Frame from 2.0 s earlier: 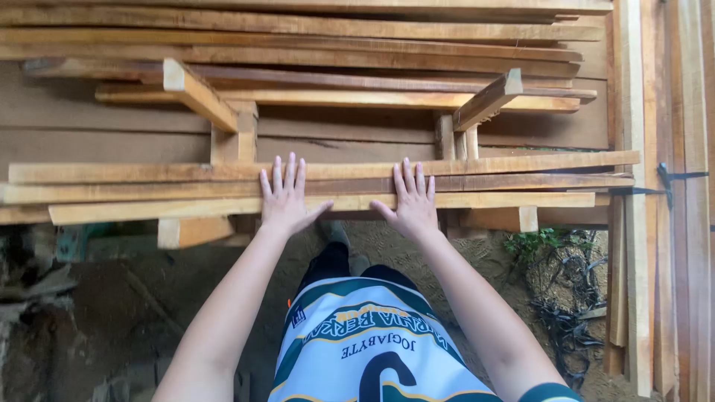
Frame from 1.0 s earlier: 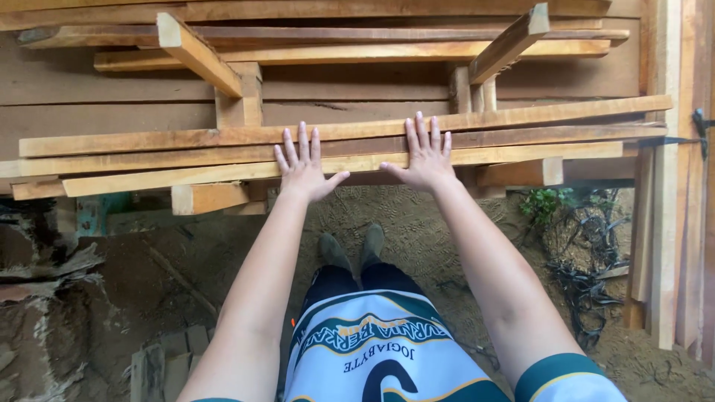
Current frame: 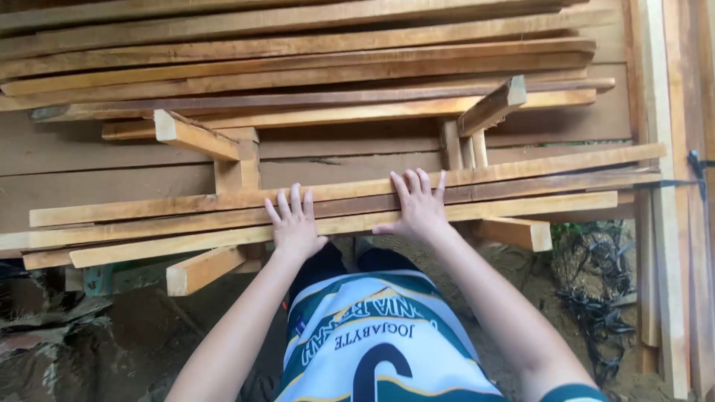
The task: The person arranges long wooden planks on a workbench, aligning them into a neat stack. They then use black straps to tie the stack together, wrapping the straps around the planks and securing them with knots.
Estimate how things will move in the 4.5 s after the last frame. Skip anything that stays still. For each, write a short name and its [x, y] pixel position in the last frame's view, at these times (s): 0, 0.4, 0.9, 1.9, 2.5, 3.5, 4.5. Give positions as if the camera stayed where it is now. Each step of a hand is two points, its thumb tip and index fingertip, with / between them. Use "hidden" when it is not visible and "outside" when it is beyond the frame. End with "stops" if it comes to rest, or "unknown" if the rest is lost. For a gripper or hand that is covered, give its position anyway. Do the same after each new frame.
long tan wooden plank: [355, 189] [353, 190] [357, 191] [352, 179] [342, 153] stops
dark brown wooden plank: [357, 205] [352, 206] [357, 208] [351, 197] [342, 170] stops
pale yellow wooden plank: [355, 223] [352, 222] [356, 225] [350, 215] [340, 188] stops
left hand: [324, 242]/[307, 190] [318, 235]/[309, 184] [334, 234]/[317, 202] [281, 205]/[295, 212] [273, 162]/[275, 189] [333, 199]/[316, 144] [335, 195]/[317, 144]
right hand: [376, 232]/[394, 174] [392, 228]/[382, 176] [382, 231]/[388, 192] [443, 185]/[430, 196] [431, 154]/[417, 172] [361, 195]/[359, 140] [355, 193]/[359, 139]

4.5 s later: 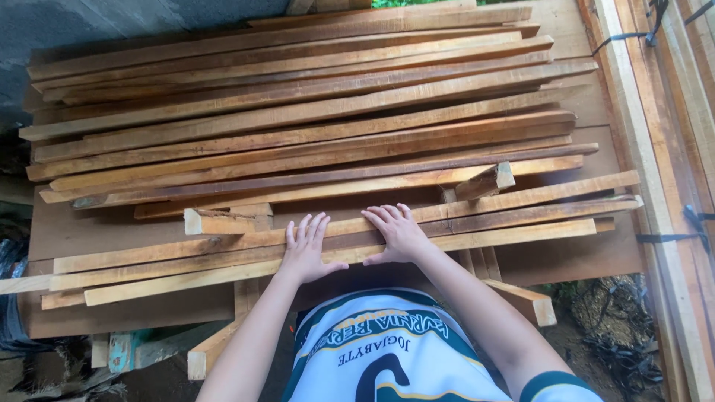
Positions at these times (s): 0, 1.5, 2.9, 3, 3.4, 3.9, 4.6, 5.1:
orange wooden plank with dark streaks: hidden hidden [344, 289] [344, 289] [341, 287] [343, 266] [341, 258] [342, 255]
left hand: [346, 267]/[327, 219] [312, 278]/[315, 256] [326, 269]/[314, 242] [326, 268]/[316, 240] [325, 305]/[319, 280] [316, 281]/[313, 264] [327, 273]/[315, 223] [356, 248]/[339, 217]
right hand: [365, 266]/[366, 213] [383, 267]/[377, 252] [384, 257]/[389, 244] [383, 258]/[393, 239] [393, 292]/[395, 271] [401, 265]/[395, 245] [390, 264]/[387, 212] [365, 231]/[379, 213]

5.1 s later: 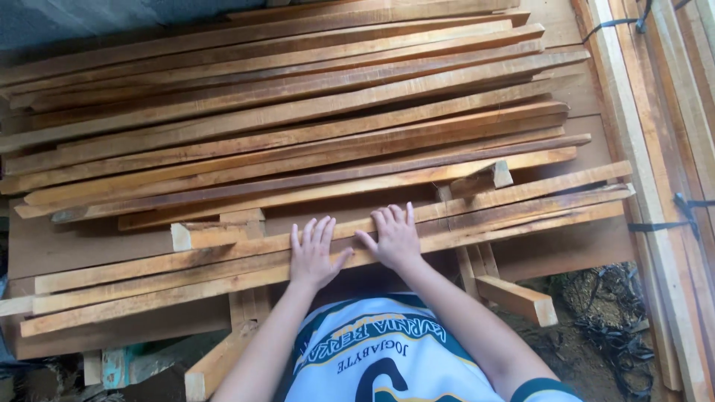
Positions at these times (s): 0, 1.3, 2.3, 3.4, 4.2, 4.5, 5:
orange wooden plank with dark streaks: [337, 260] [344, 262] [345, 263] [345, 263] [349, 260] stops
left hand: [351, 252]/[332, 221] [336, 270]/[333, 258] [337, 277]/[332, 259] [333, 275]/[329, 257] [336, 271]/[332, 257] [337, 279]/[334, 260] [335, 277]/[335, 254]
right hand: [359, 234]/[373, 215] [375, 262]/[374, 251] [373, 262]/[371, 256] [374, 265]/[373, 249] [371, 265]/[378, 253] [375, 268]/[381, 261] [372, 268]/[374, 255]

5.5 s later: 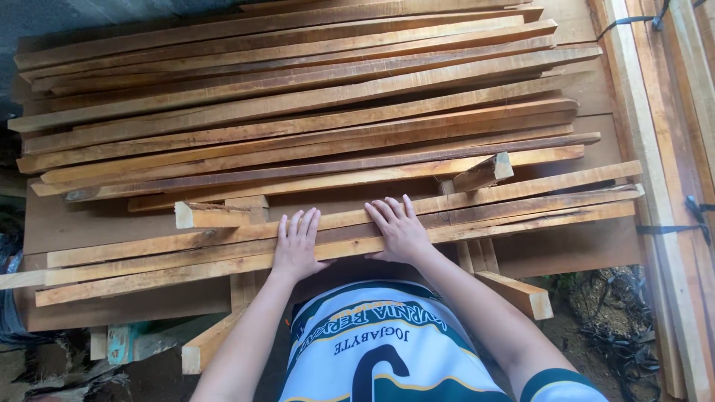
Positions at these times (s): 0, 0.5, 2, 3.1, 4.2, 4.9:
dark brown wooden plank: [346, 233] [346, 233] [346, 233] [378, 229] [385, 230] [398, 225]
orange wooden plank with dark streaks: [346, 248] [342, 249] [394, 245] [386, 244] stops
left hand: [331, 263]/[316, 213] [328, 264]/[317, 214] [515, 239]/[514, 180] [508, 239]/[508, 182] stops
right hand: [370, 258]/[368, 205] [371, 260]/[366, 206] [580, 231]/[609, 197] [630, 203]/[627, 194] [591, 200]/[591, 193] [587, 198]/[585, 182]

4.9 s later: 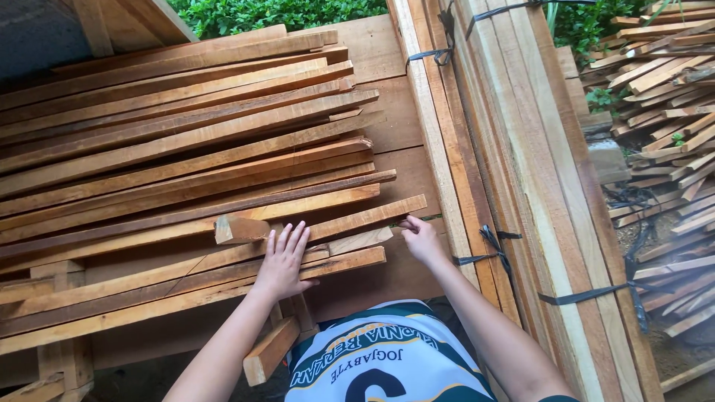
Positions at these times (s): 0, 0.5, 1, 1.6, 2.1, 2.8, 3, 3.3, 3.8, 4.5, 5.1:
long tan wooden plank: [179, 269] [179, 269] [179, 269] [166, 271] [164, 270] [179, 266] [193, 265] [194, 266] [181, 269] stops
dark brown wooden plank: [170, 289] [170, 289] [170, 289] [170, 289] [161, 289] [176, 283] [189, 282] [191, 282] [183, 289] [175, 291] [165, 288]
orange wooden plank with dark streaks: [170, 306] [170, 306] [170, 306] [170, 306] [170, 306] [179, 302] [192, 301] [194, 299] [186, 306] [165, 307] [165, 307]
left hand: [314, 286]/[307, 229] [314, 285]/[308, 230] [309, 285]/[304, 232] [308, 285]/[305, 228] [307, 286]/[303, 230] [317, 279]/[321, 227] [339, 277]/[343, 226] [347, 272]/[350, 218] [316, 286]/[314, 222] [311, 284]/[311, 226] [314, 280]/[312, 222]
right hand: [402, 232]/[405, 215] [403, 234]/[407, 219] [406, 233]/[410, 219] [382, 232]/[384, 231] [364, 232]/[360, 234] [381, 237]/[376, 235] [403, 235]/[397, 234] [400, 222]/[405, 218] [416, 250]/[422, 240] [405, 240]/[410, 226] [404, 225]/[411, 211]

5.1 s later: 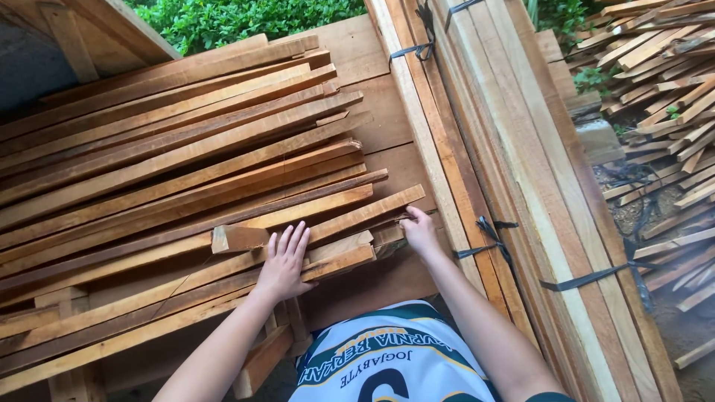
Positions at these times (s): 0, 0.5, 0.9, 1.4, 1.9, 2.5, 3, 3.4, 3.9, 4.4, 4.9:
long tan wooden plank: [179, 285] [164, 286] [168, 288] [168, 288] [168, 288] [168, 288] [169, 287] [170, 288] [190, 284] [193, 280] [170, 289]
left hand: [314, 286]/[307, 229] [314, 288]/[306, 230] [314, 289]/[308, 232] [316, 289]/[314, 234] [316, 288]/[316, 233] [317, 287]/[315, 232] [315, 255]/[305, 226] [315, 244]/[307, 230] [338, 238]/[335, 221] [341, 235]/[338, 220] [324, 239]/[321, 225]
right hand: [400, 223]/[406, 209] [393, 222]/[394, 215] [383, 218]/[380, 220] [392, 216]/[389, 216] [409, 239]/[401, 238] [405, 232]/[397, 241] [385, 214]/[393, 208] [375, 225]/[376, 229] [403, 216]/[403, 217] [427, 198]/[422, 193] [394, 202]/[390, 199]

